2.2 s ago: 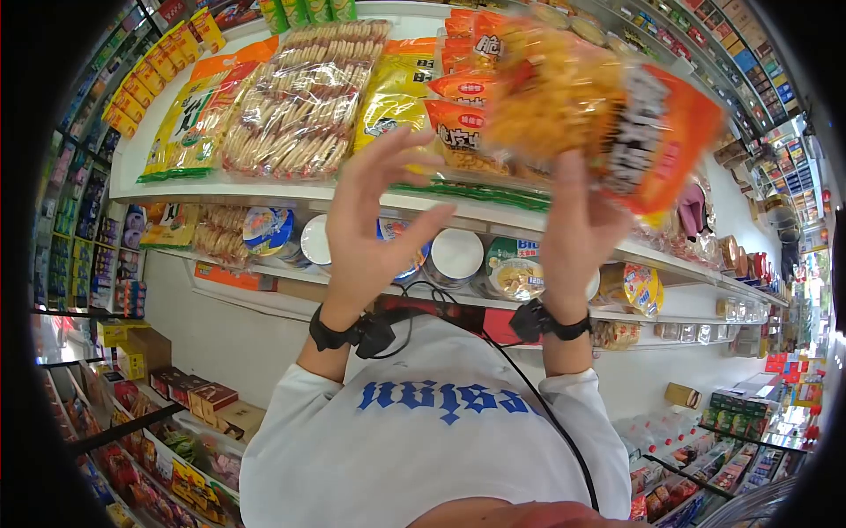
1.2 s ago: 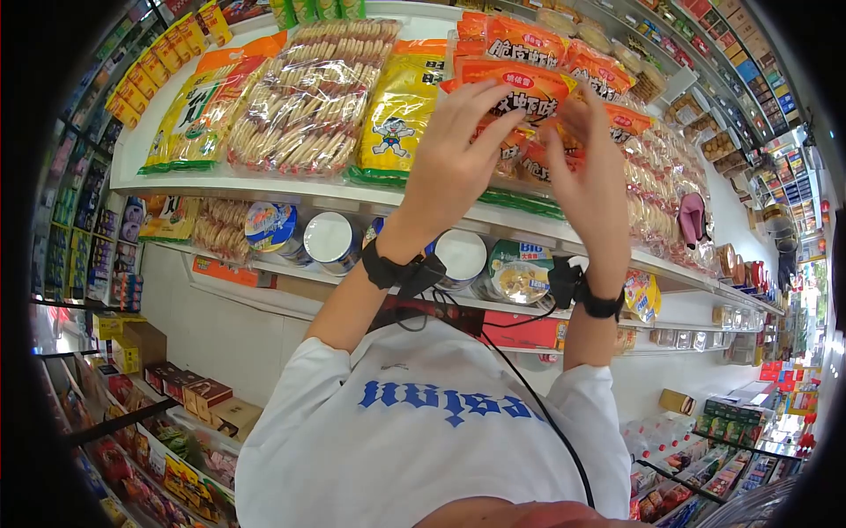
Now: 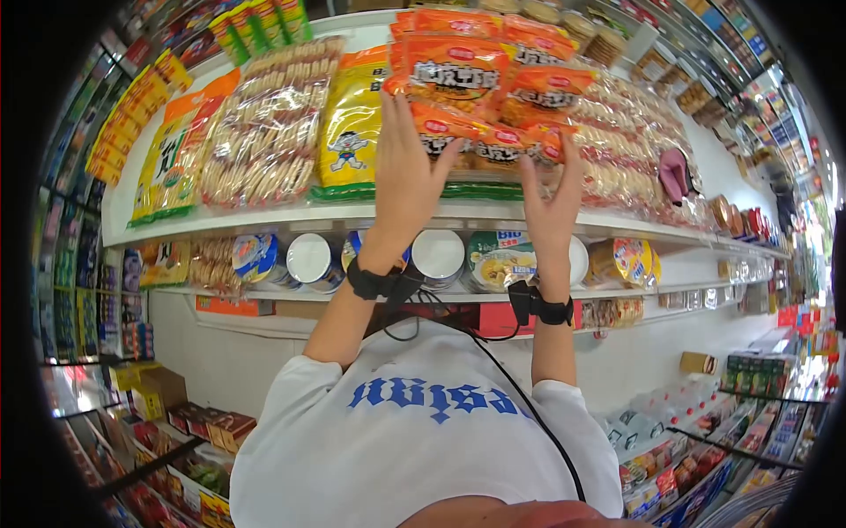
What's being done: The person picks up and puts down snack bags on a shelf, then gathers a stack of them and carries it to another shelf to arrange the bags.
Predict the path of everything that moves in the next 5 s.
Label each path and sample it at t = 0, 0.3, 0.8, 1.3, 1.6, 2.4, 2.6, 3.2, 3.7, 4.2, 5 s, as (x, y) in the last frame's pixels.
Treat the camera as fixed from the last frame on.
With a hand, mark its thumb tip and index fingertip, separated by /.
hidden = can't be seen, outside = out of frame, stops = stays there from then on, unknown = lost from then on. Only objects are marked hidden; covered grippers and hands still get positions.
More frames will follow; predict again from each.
orange snack bag: (453, 77) (453, 77) (441, 80) (440, 85) (487, 186) (281, 263) (270, 271) outside (626, 519) (649, 455) (594, 488)
clear tray of orange snack bags: (486, 95) (486, 95) (485, 97) (493, 95) (494, 146) (306, 272) (286, 286) outside outside (628, 483) (581, 508)
left hand: (461, 144)/(398, 94) (414, 128)/(371, 101) (356, 112)/(377, 104) (355, 111)/(390, 107) (326, 203)/(364, 175) (267, 444)/(239, 396) (282, 471)/(237, 438) outside (625, 495)/(610, 502) (649, 439)/(639, 444) (607, 477)/(597, 477)
right hand: (524, 162)/(570, 135) (563, 152)/(584, 131) (597, 136)/(566, 128) (614, 155)/(580, 145) (624, 253)/(625, 219) (493, 177)/(462, 142) (450, 167)/(413, 135) (207, 316)/(195, 331) (461, 516)/(458, 504) (618, 461)/(614, 438) (571, 482)/(572, 473)

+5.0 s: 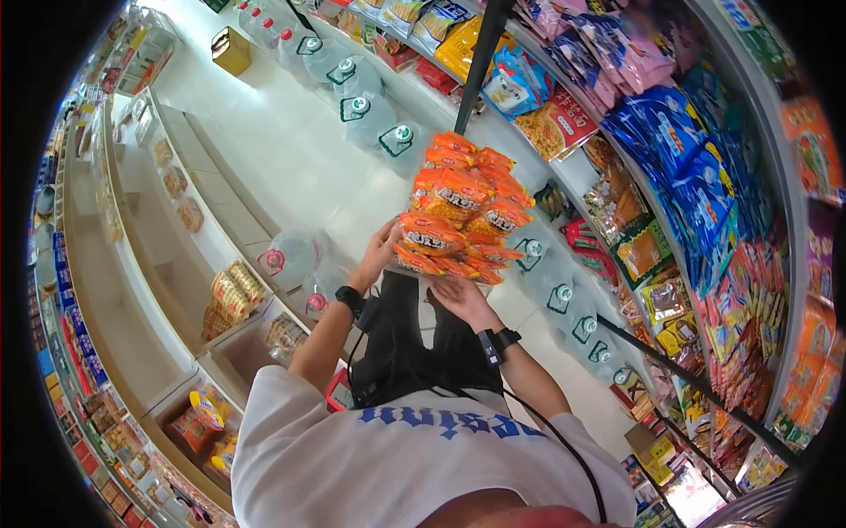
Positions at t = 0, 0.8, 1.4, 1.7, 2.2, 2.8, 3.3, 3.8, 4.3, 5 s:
orange snack bag: (430, 236) (468, 179) hidden hidden hidden hidden hidden hidden hidden hidden
clear tray of orange snack bags: (460, 211) (482, 166) (497, 151) (503, 147) stops
left hand: (397, 227)/(401, 218) (353, 247)/(362, 250) (365, 242)/(373, 247) (368, 241)/(376, 245) (374, 239)/(381, 244) (370, 243)/(378, 248) (370, 245)/(378, 249) (367, 242)/(375, 247) (367, 242)/(376, 246) (417, 205)/(417, 196)
right hand: (452, 270)/(439, 273) (468, 212)/(459, 209) (487, 175)/(482, 171) (497, 167)/(492, 164) (495, 173)/(493, 172) (499, 169)/(496, 165) (498, 170)/(495, 167) (496, 168)/(492, 165) (496, 166)/(492, 163) (460, 182)/(461, 177)

